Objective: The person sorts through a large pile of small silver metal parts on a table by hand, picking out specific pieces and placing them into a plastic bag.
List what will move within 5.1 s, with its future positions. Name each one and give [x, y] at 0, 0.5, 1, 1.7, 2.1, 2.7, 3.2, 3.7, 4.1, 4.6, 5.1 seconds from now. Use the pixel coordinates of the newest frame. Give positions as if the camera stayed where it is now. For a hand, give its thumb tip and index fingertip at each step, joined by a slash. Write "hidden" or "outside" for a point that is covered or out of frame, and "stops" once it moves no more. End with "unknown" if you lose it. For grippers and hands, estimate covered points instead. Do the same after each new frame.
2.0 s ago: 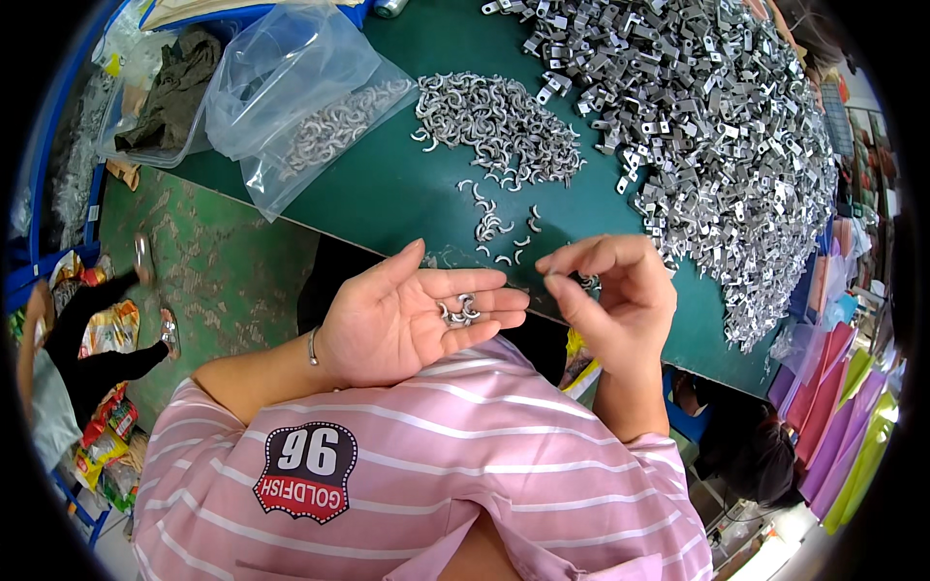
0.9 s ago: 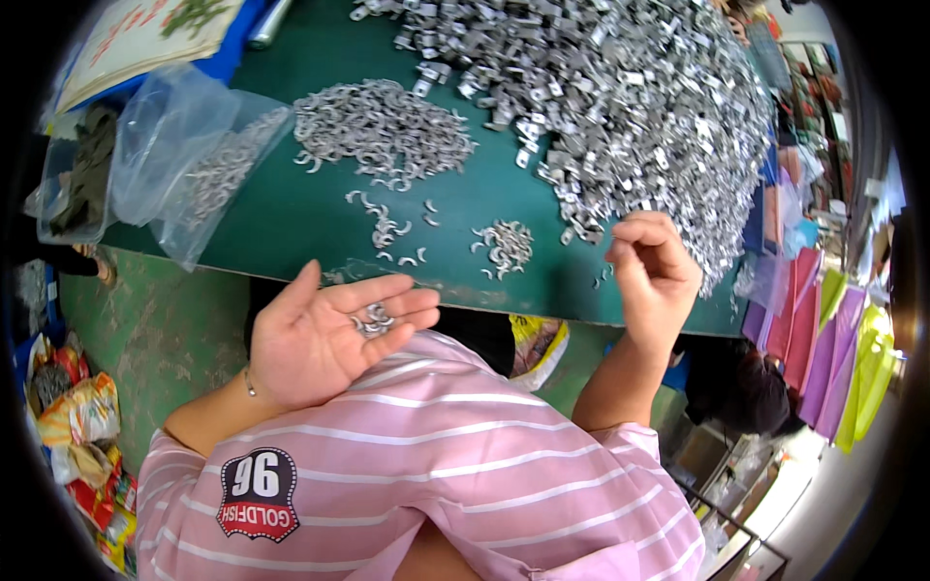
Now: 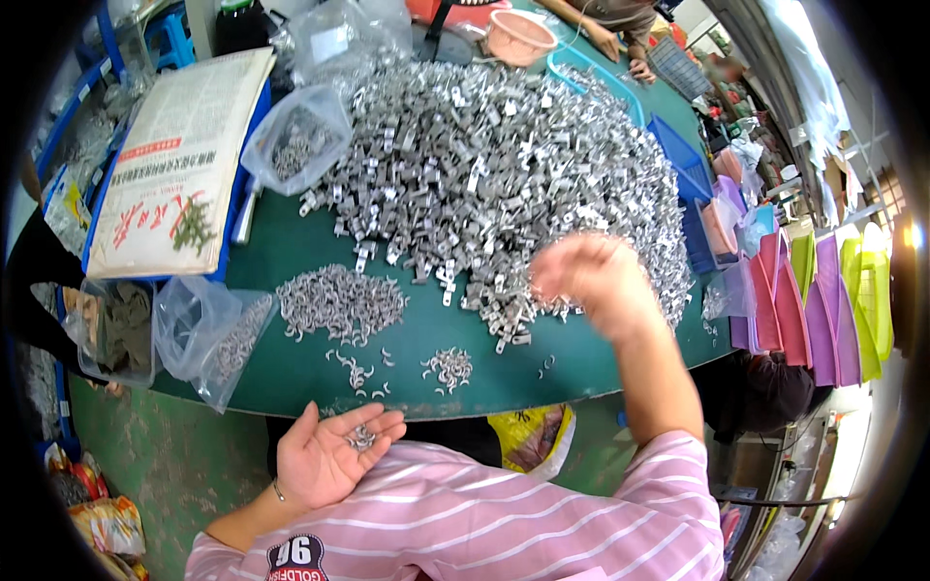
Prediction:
right hand: [547, 276]/[541, 265] [542, 220]/[534, 211] [442, 343]/[429, 336] [398, 386]/[384, 375] [402, 365]/[392, 357] [409, 375]/[391, 364] [385, 379]/[374, 374] [382, 393]/[363, 374] [393, 367]/[391, 360] [361, 354]/[359, 352] [373, 384]/[365, 377]

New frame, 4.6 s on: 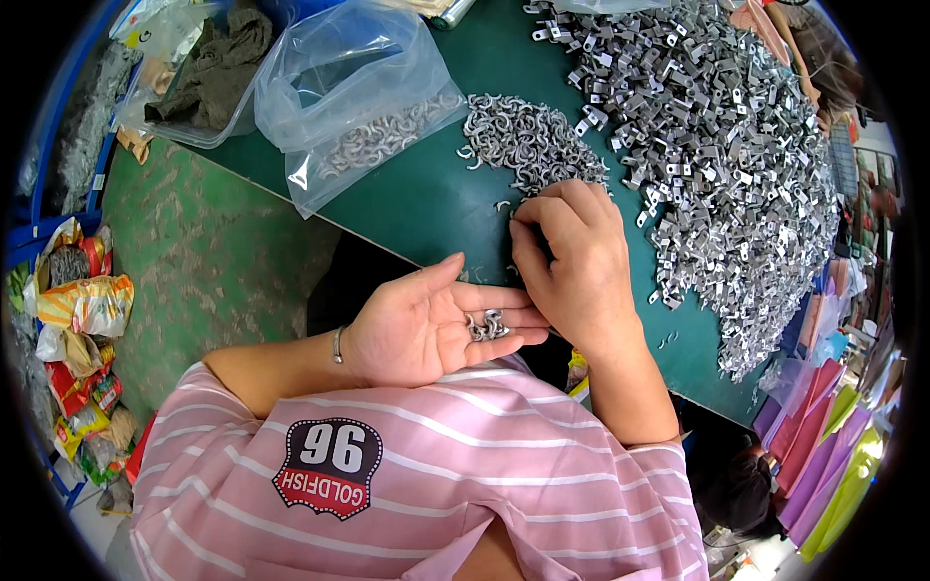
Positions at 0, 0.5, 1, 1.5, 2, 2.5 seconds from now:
right hand: [525, 225]/[530, 222] [531, 269]/[532, 257] [574, 252]/[575, 244] [573, 255]/[574, 241] [579, 267]/[584, 256] [578, 259]/[577, 250]

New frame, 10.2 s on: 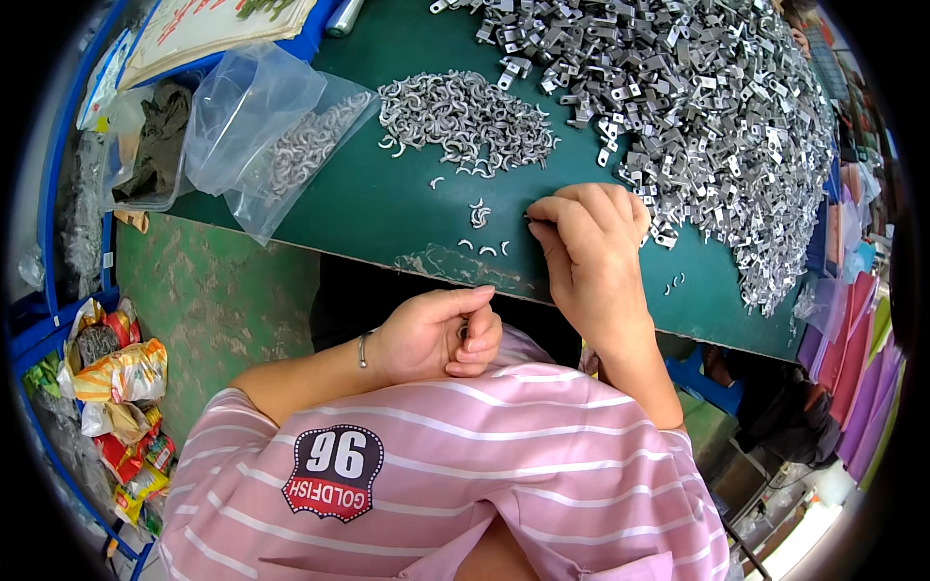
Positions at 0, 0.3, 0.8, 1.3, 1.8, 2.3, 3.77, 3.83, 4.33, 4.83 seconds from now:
left hand: [480, 284]/[466, 334] [486, 282]/[473, 331] [487, 284]/[474, 332] [497, 312]/[505, 361] outside outside [482, 283]/[481, 332] [481, 284]/[480, 332] stops
right hand: [544, 225]/[541, 212] [558, 231]/[559, 218] [571, 231]/[571, 221] [550, 232]/[550, 220] [594, 250]/[590, 235] [515, 246]/[514, 236] [535, 226]/[522, 210] [545, 218]/[535, 205] [553, 208]/[551, 199] [614, 260]/[615, 224]

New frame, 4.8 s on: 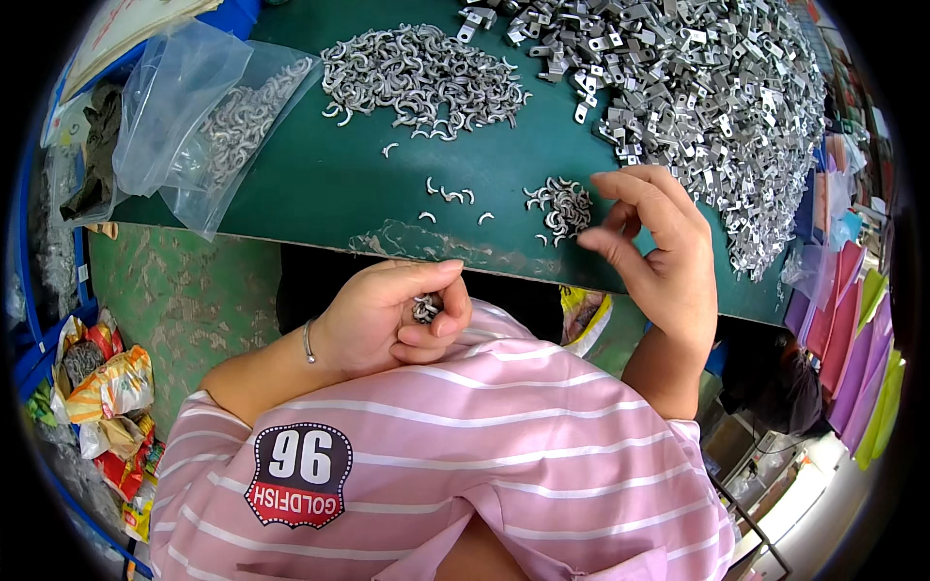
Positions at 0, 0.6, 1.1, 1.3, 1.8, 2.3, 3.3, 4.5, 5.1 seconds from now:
handful of curved silver clips: [426, 308] [429, 307] [442, 303] [441, 293] [449, 279] [437, 302] stops
left hand: [445, 256]/[446, 320] [448, 257]/[451, 314] [465, 255]/[467, 313] [469, 253]/[469, 299] [477, 241]/[476, 276] [457, 256]/[464, 307] [454, 259]/[458, 320] stops
right hand: [597, 228]/[599, 188] [517, 221]/[508, 206] [509, 203]/[497, 188] [499, 207]/[501, 199] [480, 210]/[465, 198] [554, 181]/[543, 161] [557, 195]/[546, 177] [570, 202]/[565, 191] [512, 195]/[502, 186]

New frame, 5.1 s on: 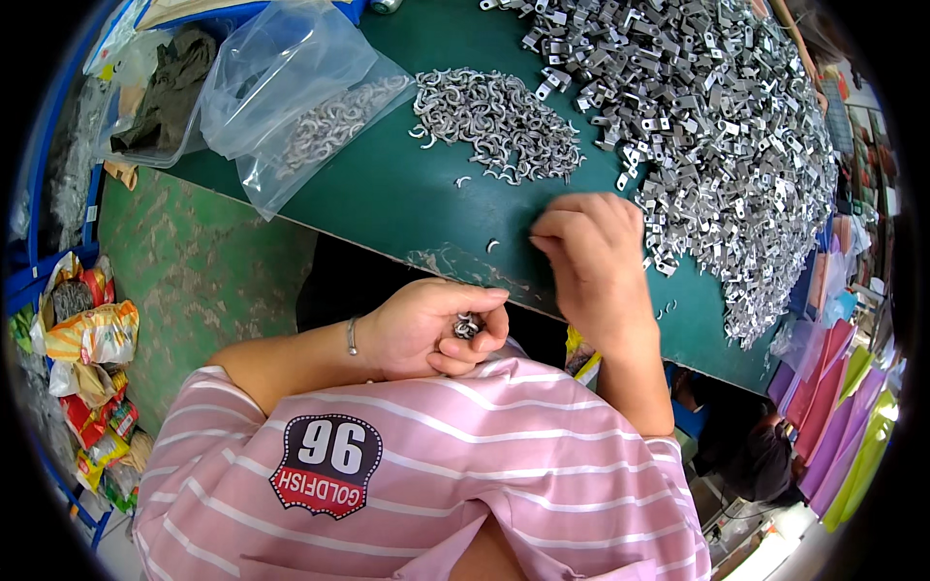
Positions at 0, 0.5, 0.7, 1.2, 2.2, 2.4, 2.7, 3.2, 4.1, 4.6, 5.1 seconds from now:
left hand: [490, 286]/[490, 341] [492, 288]/[494, 341] [496, 289]/[500, 339] [497, 288]/[498, 339] [497, 280]/[513, 332] stops
right hand: [552, 241]/[548, 232] [547, 258]/[536, 242] [558, 252]/[539, 225] [546, 234]/[519, 193] [513, 215]/[499, 197] [531, 214]/[522, 197] [532, 291]/[533, 276] [563, 220]/[560, 209] [534, 240]/[535, 232] [545, 203]/[553, 194] [537, 239]/[525, 220]

